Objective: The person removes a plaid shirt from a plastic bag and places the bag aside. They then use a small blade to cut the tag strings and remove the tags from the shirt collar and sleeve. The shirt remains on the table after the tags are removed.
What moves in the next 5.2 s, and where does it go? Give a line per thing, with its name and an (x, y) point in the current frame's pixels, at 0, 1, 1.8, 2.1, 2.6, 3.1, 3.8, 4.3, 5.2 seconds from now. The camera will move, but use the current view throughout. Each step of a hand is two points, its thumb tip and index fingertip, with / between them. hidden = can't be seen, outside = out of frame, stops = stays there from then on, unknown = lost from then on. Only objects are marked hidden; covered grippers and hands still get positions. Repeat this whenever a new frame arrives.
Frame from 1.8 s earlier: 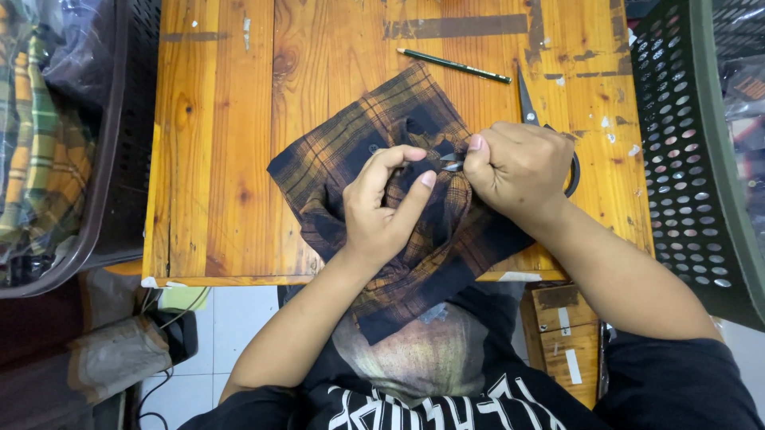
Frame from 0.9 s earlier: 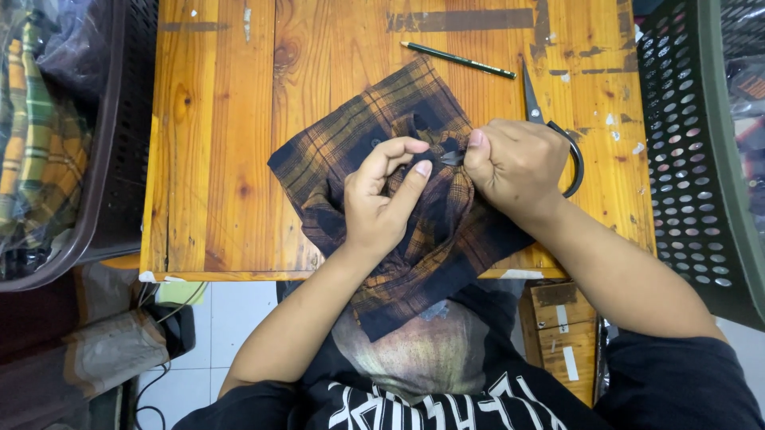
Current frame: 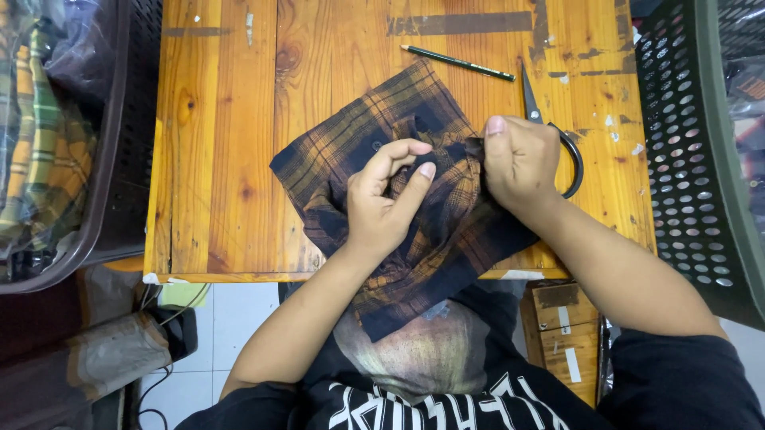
small black thread snips: (477, 147) (572, 99) (504, 155) (511, 118) (510, 109) (516, 114) (481, 122) (491, 141) (495, 166)
left hand: (428, 165)/(428, 145) (425, 163)/(425, 147) (433, 234)/(403, 191) (332, 192)/(322, 183) (333, 125)/(316, 107) (392, 178)/(396, 168) (341, 164)/(346, 161) (377, 133)/(332, 91) (412, 145)/(400, 105)
right hand: (501, 117)/(505, 166) (528, 90)/(513, 80) (475, 132)/(477, 145) (469, 125)/(474, 115) (473, 120)/(462, 103) (477, 124)/(460, 90) (447, 132)/(452, 128) (444, 147)/(460, 149) (441, 149)/(443, 129)

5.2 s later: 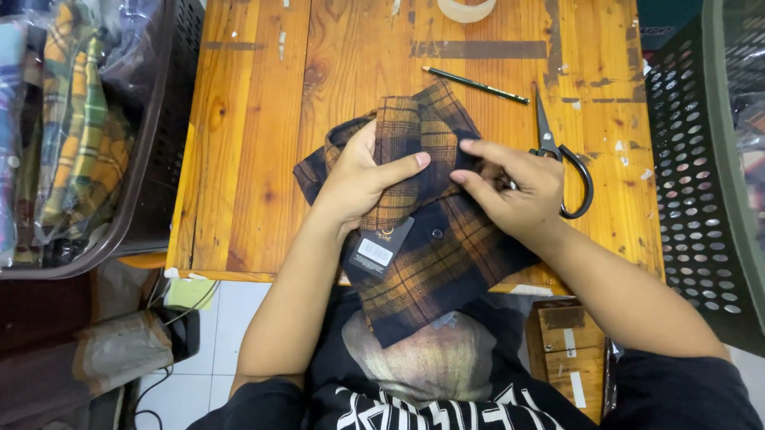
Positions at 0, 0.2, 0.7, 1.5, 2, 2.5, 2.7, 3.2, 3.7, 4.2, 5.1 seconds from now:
small black thread snips: (509, 183) (499, 187) (501, 163) (463, 166) (461, 165) (466, 164) (502, 170) (531, 160) (517, 153) (504, 144) (510, 135)
left hand: (432, 159)/(423, 122) (437, 156)/(428, 124) (426, 159)/(428, 136) (417, 156)/(422, 135) (416, 156)/(421, 135) (416, 158)/(419, 136) (417, 156)/(419, 135) (420, 159)/(421, 139) (399, 167)/(416, 135) (401, 156)/(403, 125) (419, 171)/(414, 136)
right hand: (459, 164)/(462, 146) (457, 163)/(451, 161) (471, 154)/(466, 157) (464, 166)/(459, 150) (462, 163)/(456, 152) (468, 162)/(460, 153) (465, 174)/(468, 139) (506, 131)/(502, 138) (479, 150)/(497, 100) (480, 138)/(491, 109) (490, 124)/(499, 109)

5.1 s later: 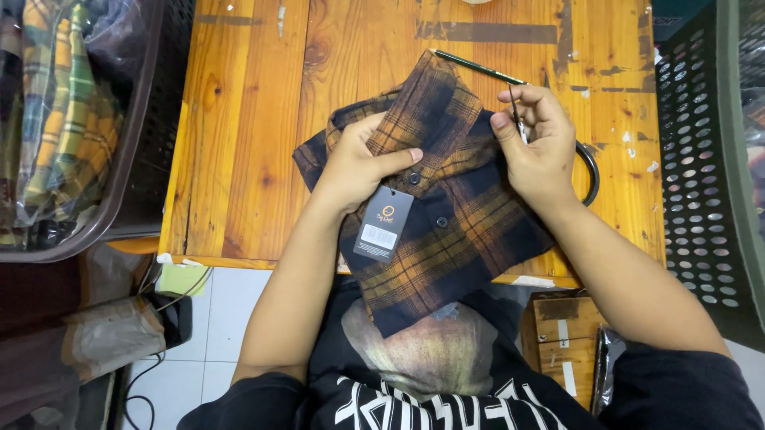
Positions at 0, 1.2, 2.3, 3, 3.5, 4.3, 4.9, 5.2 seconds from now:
orange and black plaid shirt: (426, 198) (426, 199) (422, 202) (420, 199) (416, 203) (395, 204) (407, 202) (403, 203)
small black thread snips: (519, 122) (520, 122) (518, 169) (445, 259) (456, 126) (434, 133) (422, 80) (444, 56)
left hand: (425, 157)/(420, 120) (387, 115)/(411, 121) (359, 164)/(373, 148) (379, 95)/(375, 95) (391, 99)/(387, 73) (354, 161)/(333, 152) (354, 167)/(320, 157) (348, 164)/(329, 153)
right hand: (499, 109)/(508, 94) (499, 107)/(498, 98) (476, 154)/(497, 164) (412, 257)/(446, 241) (400, 138)/(454, 140) (378, 128)/(428, 121) (391, 88)/(400, 90) (399, 77)/(430, 80)

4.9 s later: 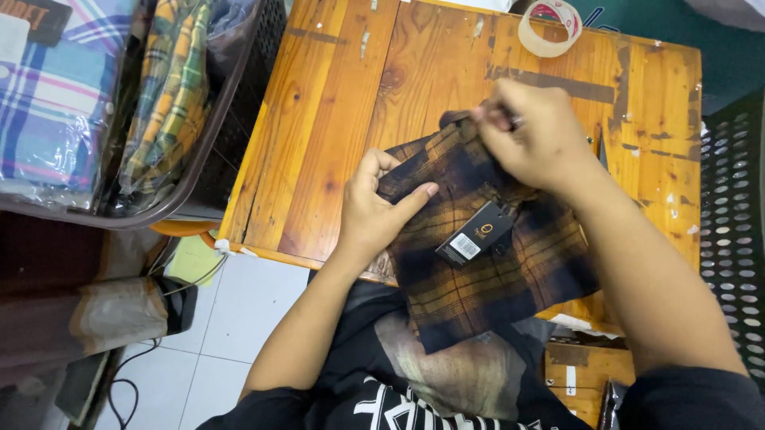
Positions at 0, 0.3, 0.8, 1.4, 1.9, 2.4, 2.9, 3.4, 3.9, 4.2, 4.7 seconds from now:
orange and black plaid shirt: (478, 227) (476, 227) (477, 225) (486, 228) (464, 218) (469, 223) stops
small black thread snips: (512, 119) (537, 102) (524, 130) (538, 154) (512, 240) (531, 233) (541, 212) (512, 195) (494, 191) (492, 189) (504, 189)
left hand: (433, 187)/(402, 173) (433, 184)/(413, 172) (437, 194)/(417, 170) (496, 188)/(476, 160) (474, 168)/(486, 118) (477, 164)/(496, 115) (478, 160)/(498, 133) (478, 181)/(495, 154) (479, 191)/(500, 155) (478, 191)/(499, 157) (475, 178)/(497, 153)
right hand: (480, 122)/(490, 126) (488, 114)/(519, 121) (485, 135)/(514, 119) (494, 158)/(530, 161) (474, 184)/(508, 219) (476, 188)/(515, 227) (506, 169)/(529, 219) (530, 185)/(522, 200) (512, 172)/(525, 202) (511, 172)/(522, 200) (526, 173)/(523, 200)

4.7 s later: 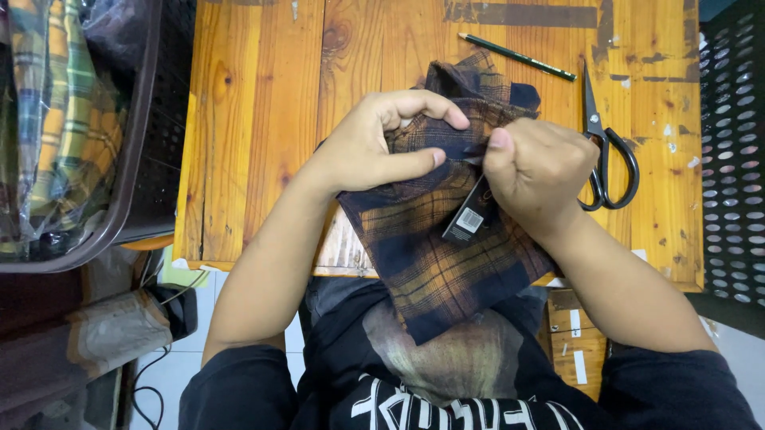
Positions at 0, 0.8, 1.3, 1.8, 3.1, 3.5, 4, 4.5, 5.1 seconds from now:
small black thread snips: (480, 158) (642, 122) (525, 180) (487, 198) (471, 203) (638, 151) (544, 125) (553, 110) (531, 117)
left hand: (443, 154)/(464, 119) (433, 141)/(454, 111) (431, 134)/(452, 100) (426, 131)/(447, 102) (433, 126)/(449, 102) (430, 119)/(446, 113) (430, 116)/(430, 50) (399, 79)/(397, 84) (396, 93)/(403, 72)
right hand: (504, 137)/(505, 166) (594, 107)/(568, 105) (474, 143)/(463, 147) (464, 159)/(457, 153) (445, 171)/(447, 174) (633, 137)/(623, 121) (489, 115)/(520, 59) (503, 99)/(507, 78) (504, 119)/(493, 119)

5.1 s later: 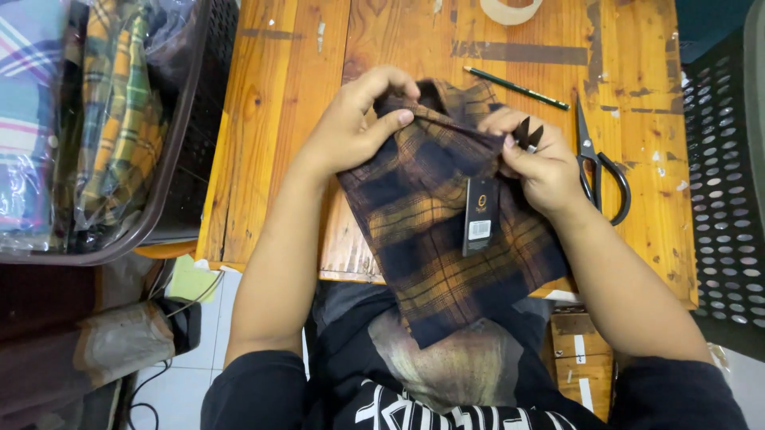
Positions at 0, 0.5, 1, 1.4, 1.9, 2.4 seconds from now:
orange and black plaid shirt: (452, 210) (453, 215) (462, 207) (463, 213) (467, 211) (458, 205)
small black thread snips: (526, 137) (515, 156) (558, 197) (556, 280) (563, 279) (586, 270)
left hand: (408, 113)/(415, 96) (418, 112)/(424, 61) (460, 234)/(433, 162) (408, 230)/(412, 239) (411, 227)/(418, 229) (350, 148)/(332, 126)
right hand: (502, 139)/(493, 138) (507, 150)/(495, 146) (508, 191)/(517, 204) (529, 255)/(543, 284) (534, 252)/(541, 278) (559, 241)/(541, 250)

